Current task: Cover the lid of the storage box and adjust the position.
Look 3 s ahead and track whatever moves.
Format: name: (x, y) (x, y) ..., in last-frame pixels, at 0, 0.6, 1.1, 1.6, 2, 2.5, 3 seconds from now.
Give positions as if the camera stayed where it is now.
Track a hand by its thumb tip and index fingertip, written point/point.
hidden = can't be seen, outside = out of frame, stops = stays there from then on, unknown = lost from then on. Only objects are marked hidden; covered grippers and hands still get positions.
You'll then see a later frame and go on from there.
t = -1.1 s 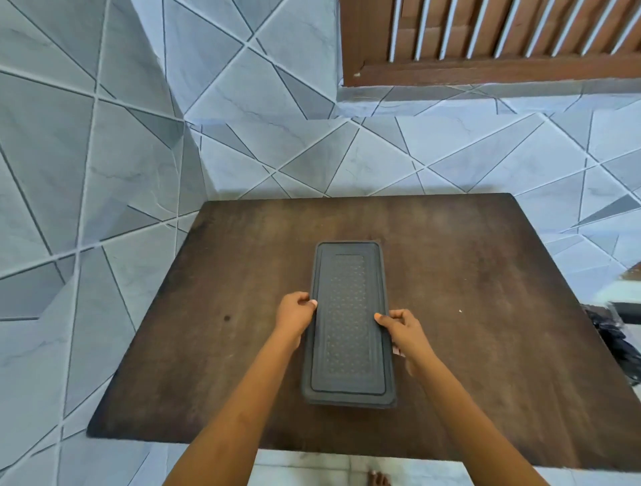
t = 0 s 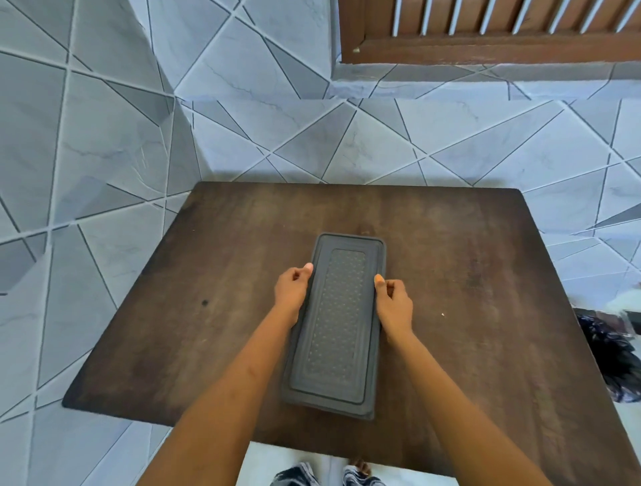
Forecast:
storage box with gray lid: (339, 319) (340, 318) (341, 319) (344, 317) (338, 316) (334, 317) (333, 253)
left hand: (310, 262)/(308, 282) (315, 259)/(304, 277) (323, 231)/(317, 244) (319, 247)/(320, 252) (294, 337)/(293, 329) (290, 380)/(287, 367) (306, 307)/(289, 276)
right hand: (378, 276)/(378, 288) (380, 273)/(381, 287) (380, 238)/(372, 254) (375, 261)/(377, 267) (364, 366)/(369, 356) (360, 392)/(368, 377) (350, 305)/(370, 277)

